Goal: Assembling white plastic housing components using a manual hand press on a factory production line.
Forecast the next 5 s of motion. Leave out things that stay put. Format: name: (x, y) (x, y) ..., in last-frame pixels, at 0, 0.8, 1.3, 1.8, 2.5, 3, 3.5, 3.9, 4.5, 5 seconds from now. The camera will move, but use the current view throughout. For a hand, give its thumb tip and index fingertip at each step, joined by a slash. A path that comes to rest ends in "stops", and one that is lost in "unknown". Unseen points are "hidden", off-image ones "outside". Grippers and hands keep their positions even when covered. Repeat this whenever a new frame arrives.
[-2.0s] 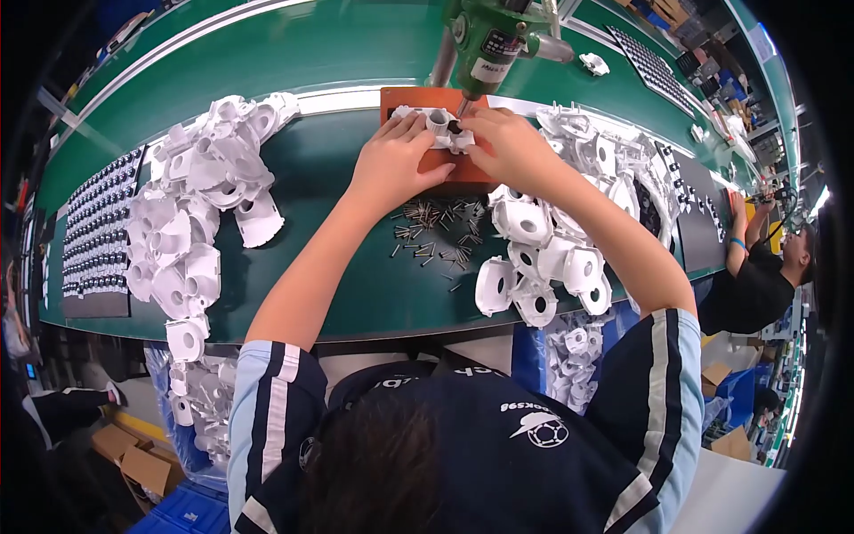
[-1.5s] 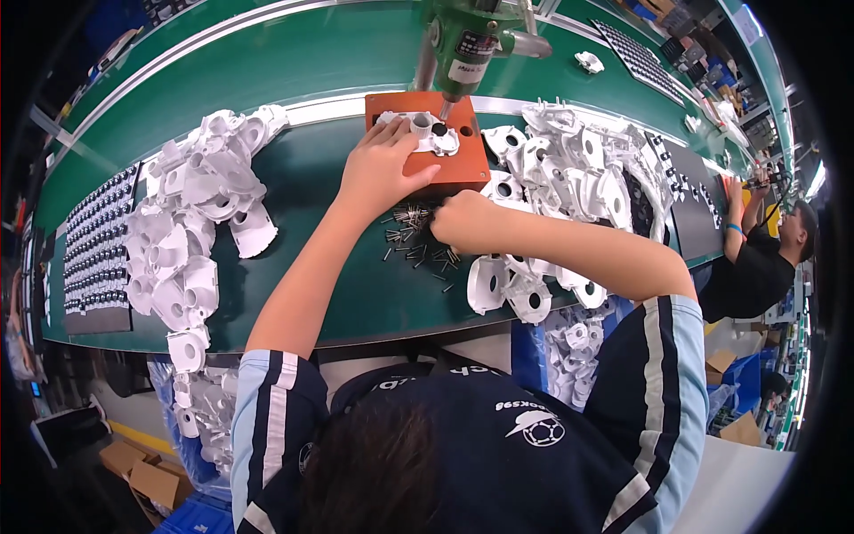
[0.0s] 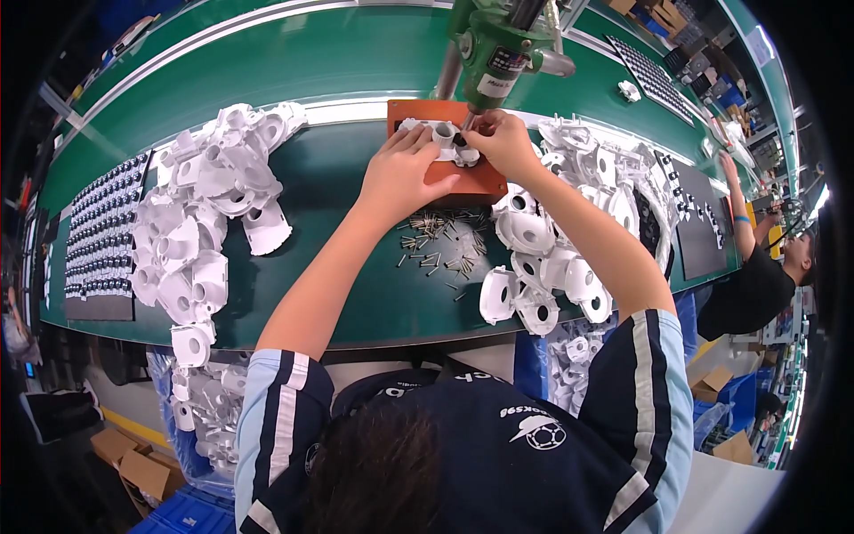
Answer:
white plastic housing assembly: (444, 143) (450, 139) (455, 137) (460, 141) (436, 76) (551, 96) stops
hand press lever: (555, 27) (555, 27) (635, 48) (600, 25) (558, 22) stops
white plastic housing with tube socket: hidden hidden hidden hidden hidden (276, 222) (344, 199) (344, 199) (358, 204) (392, 263)
white plastic cover plate: hidden hidden hidden hidden (580, 159) (596, 156) (619, 135) (598, 193) (430, 266) (410, 260)
left hand: (451, 176)/(431, 152) (447, 177)/(432, 149) (444, 183)/(423, 159) (437, 146)/(438, 112) (374, 67)/(349, 32) (293, 236)/(279, 203) (317, 174)/(319, 167) (363, 90)/(353, 66) (355, 194)/(341, 178) (389, 222)/(409, 221)
right hand: (464, 134)/(470, 131) (546, 79)/(537, 80) outside outside (581, 175)/(589, 136) (595, 157)/(602, 153) (625, 136)/(617, 127) (617, 212)/(605, 185) (450, 263)/(438, 216) (433, 258)/(419, 217)

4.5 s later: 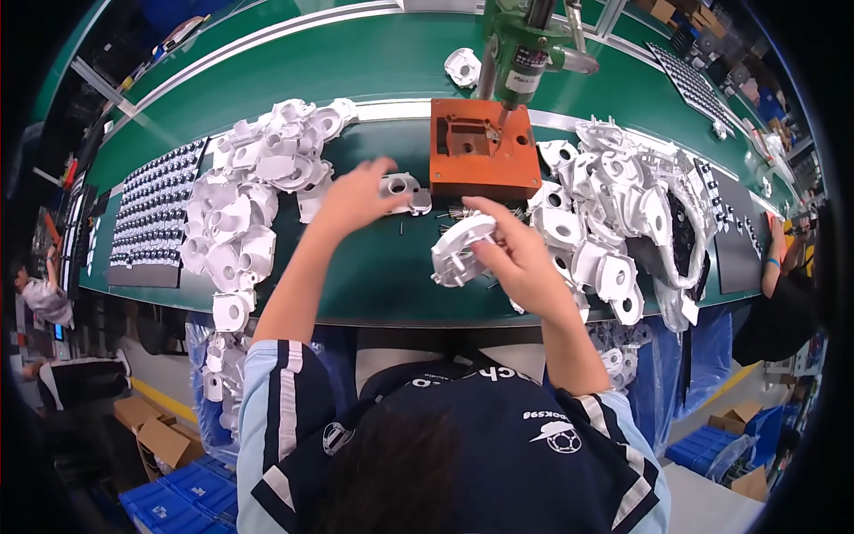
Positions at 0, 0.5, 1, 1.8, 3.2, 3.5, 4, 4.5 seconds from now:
white plastic housing with tube socket: (402, 192) (423, 238) (464, 224) (486, 134) (484, 138) stops
white plastic cover plate: (462, 248) (444, 242) (480, 229) hidden hidden hidden hidden hidden
small black plastic cap: hidden hidden hidden (684, 238) (494, 133) stops
left hand: (399, 184)/(387, 169) (423, 200)/(443, 203) (456, 257)/(436, 208) (463, 153)/(466, 145) (466, 154)/(466, 143) (460, 159)/(467, 149) (463, 157)/(465, 149) (481, 163)/(466, 135)
right hand: (480, 246)/(472, 202) (465, 240)/(455, 204) (491, 233)/(496, 221) (685, 236)/(687, 233) (543, 181)/(549, 179) (508, 228)/(507, 222) (504, 232)/(502, 226) (544, 188)/(544, 183)

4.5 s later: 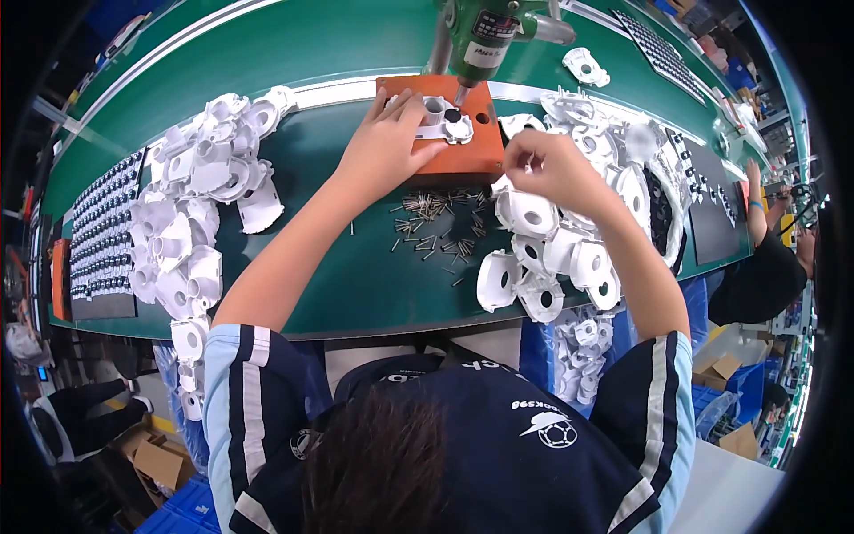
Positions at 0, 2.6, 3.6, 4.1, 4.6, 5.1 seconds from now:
white plastic housing with tube socket: (439, 120) hidden (441, 33) stops
white plastic housing with tube socket: hidden hidden (289, 154) (381, 246) (452, 193) (434, 113)
white plastic cover plate: hidden hidden (494, 169) (399, 244) (458, 196) hidden
left hand: (437, 146)/(419, 115) (374, 55)/(360, 39) (263, 128)/(281, 115) (353, 229)/(379, 198) (422, 220)/(423, 193) (404, 132)/(407, 122)
right hand: (512, 172)/(512, 166) (550, 22)/(551, 27) (486, 234)/(505, 149) (398, 315)/(388, 270) (587, 251)/(597, 219) (671, 211)/(670, 198)

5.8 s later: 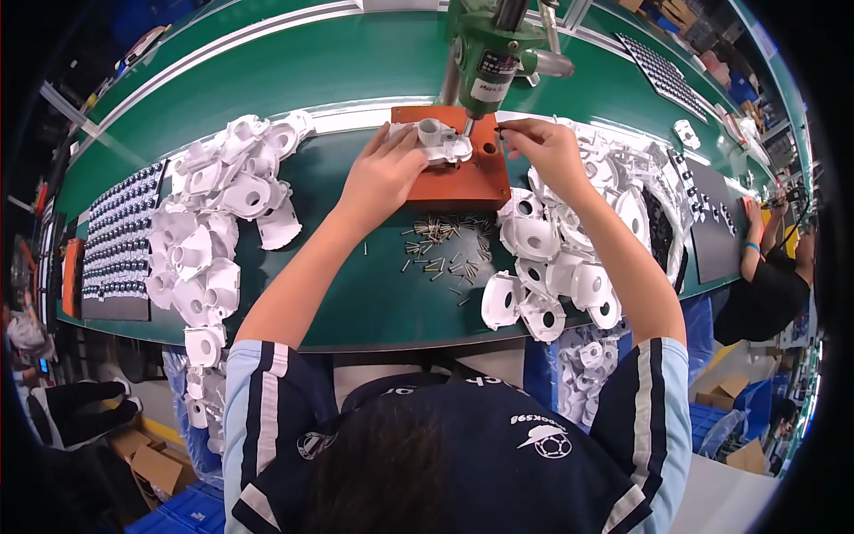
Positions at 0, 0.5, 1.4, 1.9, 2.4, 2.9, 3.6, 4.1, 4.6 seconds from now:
hand press lever: (550, 27) (550, 27) (550, 27) (550, 27) (550, 27) (550, 27) (550, 27) (531, 19) (620, 131)
white plastic housing with tube socket: (439, 143) (447, 148) (448, 148) (449, 148) (449, 147) (449, 147) (441, 146) (433, 148) (456, 147)
small black plastic cap: (499, 129) (468, 139) (459, 144) stops
left hand: (421, 161)/(418, 153) (420, 166)/(427, 158) (453, 201)/(441, 154) (454, 200)/(442, 152) (456, 202)/(442, 153) (456, 201)/(442, 153) (454, 204)/(440, 158) (455, 203)/(447, 154) (445, 202)/(425, 149)
right hand: (508, 134)/(502, 128) (477, 142)/(478, 133) (484, 238)/(483, 236) (480, 227)/(477, 220) (487, 145)/(484, 142) (474, 137)/(475, 131) (470, 161)/(468, 142) (579, 26)/(565, 26) (620, 288)/(638, 270)

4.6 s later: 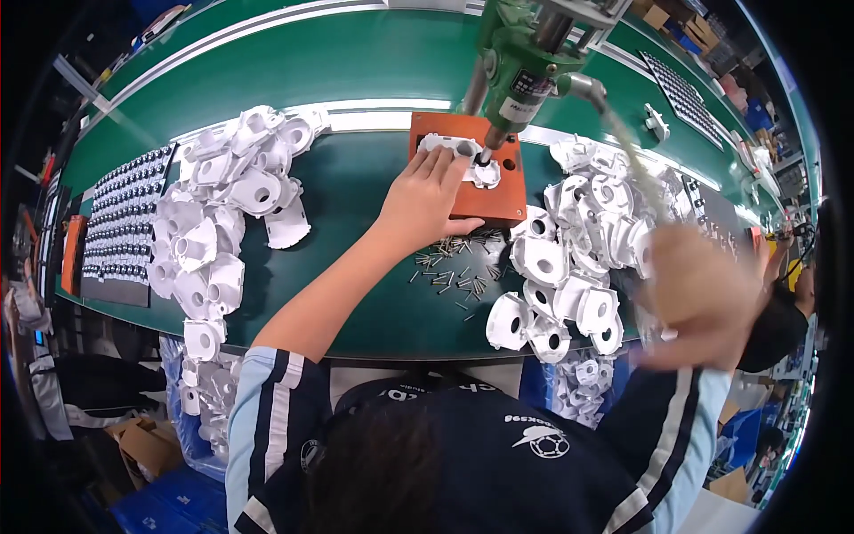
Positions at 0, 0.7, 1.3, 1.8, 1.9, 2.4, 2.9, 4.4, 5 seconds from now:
hand press lever: (638, 167) (657, 58) (614, 157) (573, 46) stops
white plastic housing with tube socket: (467, 160) (456, 156) (461, 159) (396, 142) (372, 158) (363, 154) (367, 72) (458, 61) hidden
white plastic housing with tube socket: hidden hidden hidden hidden hidden hidden hidden (401, 298) (442, 153)
white plastic cover plate: hidden hidden hidden hidden hidden (549, 147) (604, 149) (422, 299) hidden
small black plastic cap: (482, 159) (482, 159) (482, 159) (411, 140) (394, 137) (363, 124) (345, 62) hidden hidden
left hand: (453, 214)/(437, 160) (454, 165)/(445, 130) (459, 167)/(450, 135) (407, 148)/(402, 113) (390, 162)/(384, 126) (376, 145)/(352, 114) (356, 85)/(333, 62) (381, 271)/(422, 258) (430, 178)/(446, 153)

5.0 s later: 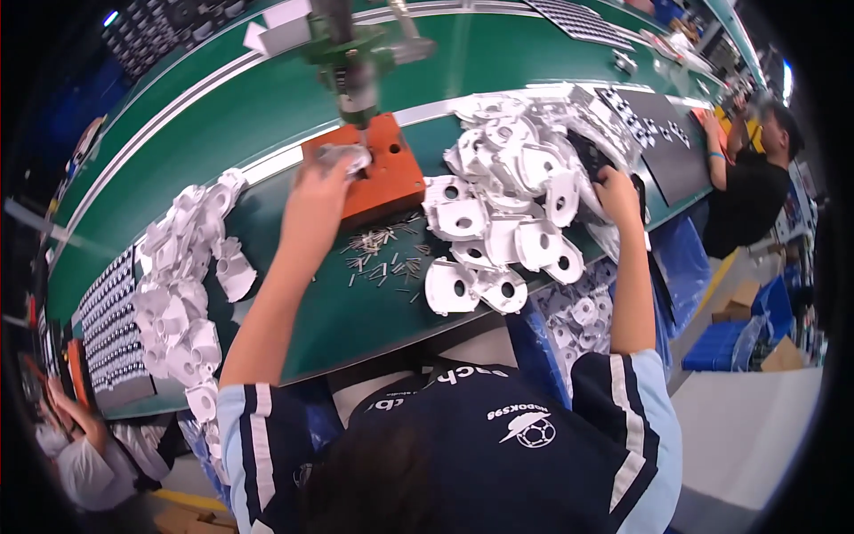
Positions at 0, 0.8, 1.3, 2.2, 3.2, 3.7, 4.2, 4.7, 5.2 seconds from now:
hand press lever: (404, 19) (404, 19) (404, 19) (404, 19) (404, 19) (404, 19) (509, 35) (441, 7) (425, 15)
white plastic housing with tube socket: (342, 160) (357, 159) (359, 161) (365, 159) (361, 159) (363, 160) (369, 157) (368, 157) (318, 190)
small black plastic cap: hidden hidden (374, 150) (380, 151) (380, 151) (380, 151) (380, 151) (380, 151) (322, 163)
left hand: (339, 186)/(344, 158) (361, 185)/(352, 170) (385, 209)/(364, 169) (388, 207)/(363, 166) (385, 208)/(363, 168) (385, 209)/(362, 172) (386, 207)/(363, 168) (351, 168)/(343, 138) (312, 192)/(317, 150)
right hand: (597, 184)/(603, 178) (559, 130)/(556, 123) (384, 156)/(380, 149) (421, 247)/(418, 241) (388, 167)/(380, 151) outside (545, 55)/(536, 35) outside (470, 80)/(474, 63)

